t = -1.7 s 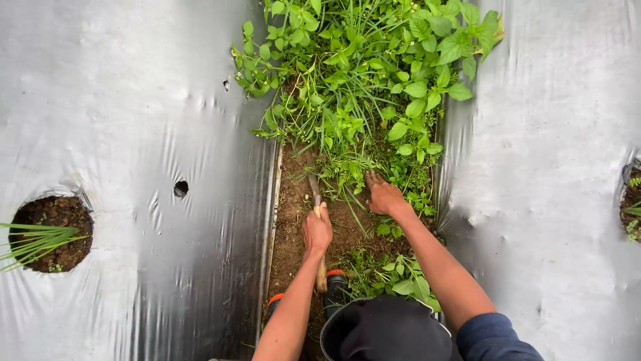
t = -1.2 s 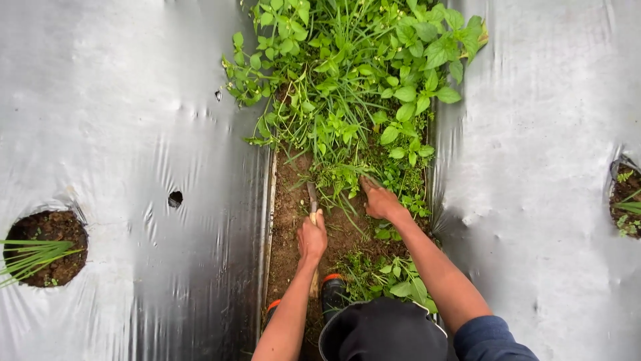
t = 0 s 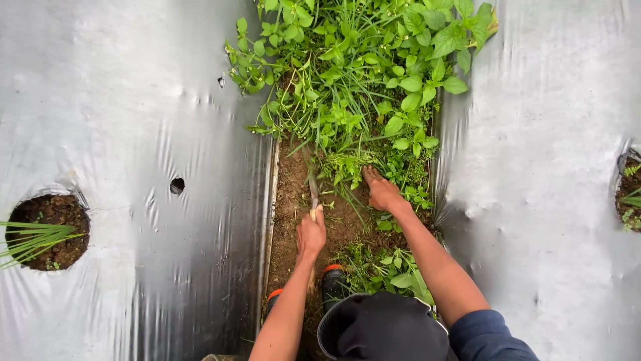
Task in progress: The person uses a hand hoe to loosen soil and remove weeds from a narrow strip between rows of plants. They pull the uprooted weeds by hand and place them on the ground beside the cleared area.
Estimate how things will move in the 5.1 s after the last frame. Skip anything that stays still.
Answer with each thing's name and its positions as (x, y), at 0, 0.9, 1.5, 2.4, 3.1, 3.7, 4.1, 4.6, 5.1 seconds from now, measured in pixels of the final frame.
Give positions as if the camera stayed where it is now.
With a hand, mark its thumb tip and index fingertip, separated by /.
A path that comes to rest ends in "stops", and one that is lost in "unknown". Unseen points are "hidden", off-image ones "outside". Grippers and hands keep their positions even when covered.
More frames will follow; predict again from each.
curved sickle hoe with wooden handle: (314, 208) (291, 254) (284, 231) (299, 217) (337, 212) (323, 182) (318, 170) (318, 172) (313, 187)
clump of grassy weeds: (346, 168) (346, 168) (318, 230) (336, 239) (347, 239) (338, 241) stops
left hand: (319, 212)/(322, 223) (298, 256)/(291, 267) (291, 240)/(286, 243) (306, 223)/(303, 227) (340, 221)/(336, 226) (325, 190)/(311, 188) (313, 182)/(303, 178) (324, 182)/(312, 186) (313, 197)/(307, 200)
right hand: (374, 200)/(364, 170) (321, 145)/(343, 131) (331, 243)/(325, 233) (331, 258)/(350, 232) (330, 261)/(347, 230) (329, 264)/(350, 234) (347, 258)/(357, 231) (358, 236)/(364, 222) (392, 232)/(389, 223)

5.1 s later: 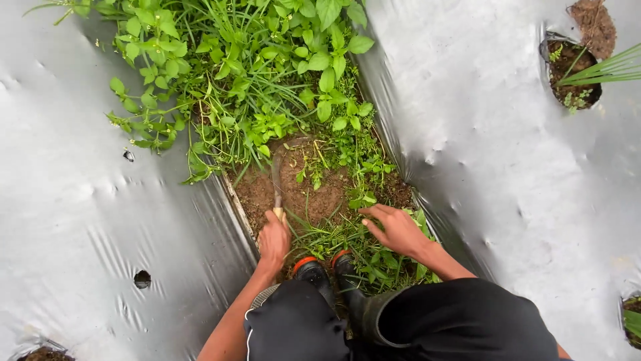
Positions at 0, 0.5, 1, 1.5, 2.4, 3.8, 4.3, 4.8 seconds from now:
curved sickle hoe with wooden handle: (278, 208) (288, 207) (284, 199) (288, 213) (281, 190) (294, 203) (273, 192) (294, 193)
left hand: (283, 217)/(280, 221) (294, 220)/(290, 223) (289, 212)/(281, 211) (293, 222)/(290, 227) (287, 201)/(283, 205) (302, 215)/(291, 215) (285, 202)/(278, 207) (295, 204)/(287, 207)
right hand: (366, 224)/(360, 214) (359, 225)/(354, 217) (361, 228)/(357, 220) (366, 230)/(360, 222) (366, 225)/(366, 200) (375, 237)/(381, 233) (376, 237)/(380, 232) (377, 237)/(378, 224)

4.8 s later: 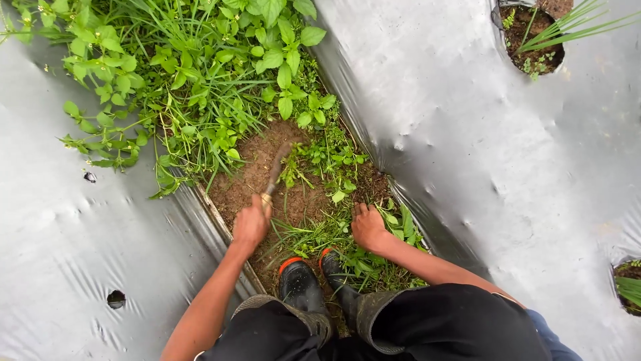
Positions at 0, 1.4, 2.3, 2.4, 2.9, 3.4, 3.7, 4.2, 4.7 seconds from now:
curved sickle hoe with wooden handle: (267, 195) (280, 207) (267, 209) (264, 216) (242, 205) (259, 207) (269, 208) (245, 208) (254, 213)
left hand: (269, 205)/(262, 209) (285, 231)/(277, 226) (265, 227)/(261, 222) (262, 237)/(253, 223) (253, 223)/(244, 220) (258, 227)/(255, 223) (265, 226)/(264, 223) (258, 225)/(249, 221) (256, 233)/(250, 228)

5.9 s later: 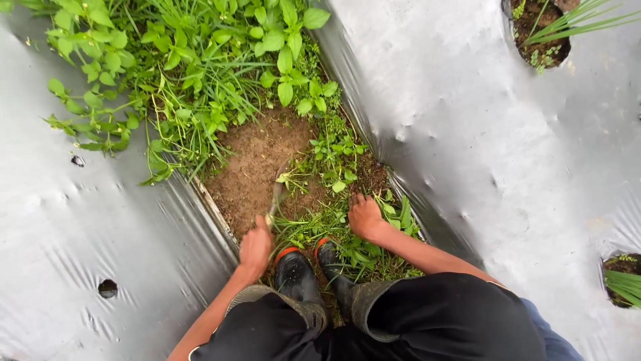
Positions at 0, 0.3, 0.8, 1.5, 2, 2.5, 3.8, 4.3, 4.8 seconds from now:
curved sickle hoe with wooden handle: (271, 215) (275, 213) (259, 204) (257, 191) (287, 207) (271, 199) (266, 205) (258, 203) (254, 202)
clump of grassy weeds: (311, 227) (311, 227) (311, 227) (311, 227) (311, 227) (311, 227) (311, 227) (305, 230) (349, 212)
left hand: (269, 234)/(263, 227) (275, 236)/(267, 227) (266, 225)/(256, 218) (263, 202)/(261, 207) (297, 218)/(285, 222) (278, 210)/(266, 216) (272, 217)/(268, 218) (261, 210)/(259, 215) (257, 211)/(257, 214)
right hand: (353, 217)/(353, 204) (353, 215)/(353, 202) (355, 217)/(353, 204) (355, 218)/(356, 208) (354, 218)/(358, 210) (357, 217)/(361, 212) (338, 200)/(343, 193) (319, 246)/(290, 233) (346, 215)/(352, 216)

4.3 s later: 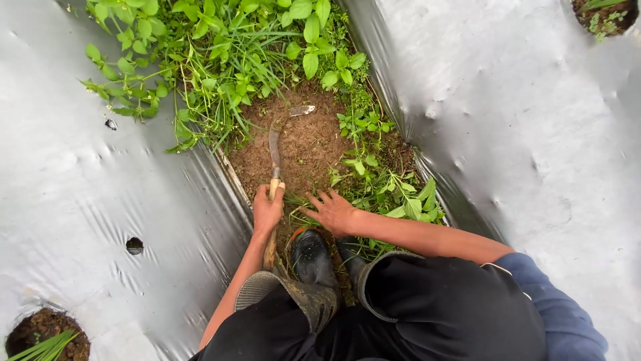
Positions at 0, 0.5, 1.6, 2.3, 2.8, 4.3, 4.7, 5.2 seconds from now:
curved sickle hoe with wooden handle: (275, 178) (271, 177) (291, 167) (260, 168) (265, 167) stops
clump of grassy weeds: (320, 208) (368, 195) (373, 195) (365, 191) hidden hidden hidden hidden
tuft of small leafy weeds: (363, 122) (363, 122) (363, 122) (363, 122) (363, 122) (372, 130) (353, 173) (357, 173)
left hand: (278, 186)/(276, 190) (274, 185)/(274, 189) (299, 176)/(297, 181) (267, 180)/(254, 181) (272, 171)/(260, 175) stops
right hand: (335, 224)/(306, 211) (364, 198)/(371, 199) (363, 211)/(373, 209) (358, 111)/(363, 113) (345, 190)/(353, 194) (376, 131)/(382, 134) (357, 185)/(359, 185) (362, 114)/(369, 114)

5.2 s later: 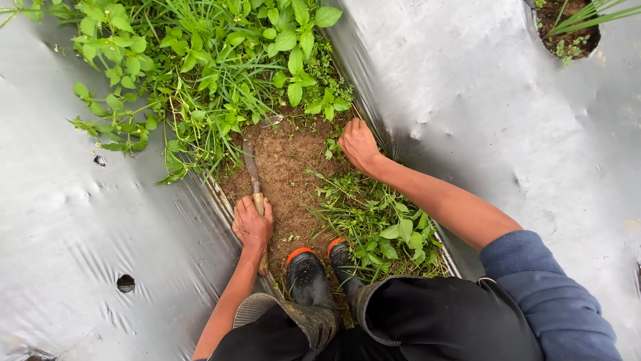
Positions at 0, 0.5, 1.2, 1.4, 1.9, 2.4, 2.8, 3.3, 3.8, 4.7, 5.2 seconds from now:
curved sickle hoe with wooden handle: (257, 193) (258, 192) (258, 192) (275, 200) (298, 201) (301, 200) (296, 186) (291, 188) (302, 194) (306, 195) (299, 191)
left hand: (264, 199)/(252, 201) (264, 199)/(253, 201) (266, 198)/(253, 201) (285, 210)/(276, 209) (304, 220)/(294, 212) (303, 216)/(298, 212) (302, 203)/(299, 196) (296, 206)/(292, 198) (306, 216)/(302, 205) stops
right hand: (351, 139)/(357, 138) (347, 140)/(347, 131) (349, 174)/(354, 172) (358, 166)/(359, 162) (364, 177)/(365, 178) (368, 216)/(371, 222) stops

